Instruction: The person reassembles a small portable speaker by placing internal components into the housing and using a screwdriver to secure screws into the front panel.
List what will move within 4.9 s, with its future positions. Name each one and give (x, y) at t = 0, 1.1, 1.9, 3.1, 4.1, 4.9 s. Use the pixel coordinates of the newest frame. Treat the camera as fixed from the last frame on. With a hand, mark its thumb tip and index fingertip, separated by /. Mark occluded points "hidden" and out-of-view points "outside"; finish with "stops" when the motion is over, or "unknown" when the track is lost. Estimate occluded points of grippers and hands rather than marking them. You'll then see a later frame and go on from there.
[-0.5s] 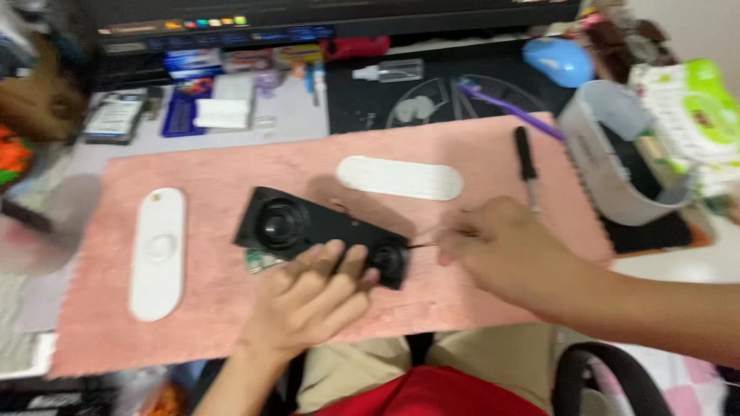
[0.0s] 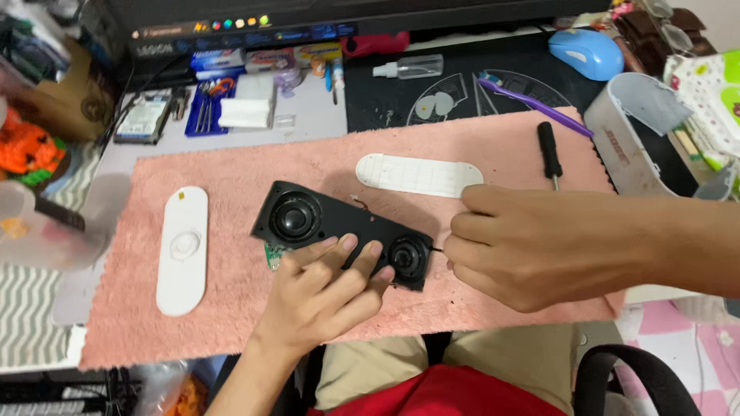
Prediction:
black speaker module: (343, 235) (354, 238) (375, 242) (359, 239) (387, 205) (375, 213)
small metal precision screwdriver: (451, 253) (472, 248) (490, 277) (492, 254) (431, 104) (405, 112)
left hand: (390, 269)/(372, 285) (409, 278)/(398, 287) (427, 292)/(401, 305) (420, 282)/(406, 292) (411, 219)/(424, 203) (375, 256)/(355, 205)
right hand: (467, 249)/(498, 253) (478, 259)/(505, 264) (521, 277)/(540, 286) (484, 249)/(538, 284) (413, 108)/(412, 112) (399, 117)/(395, 120)

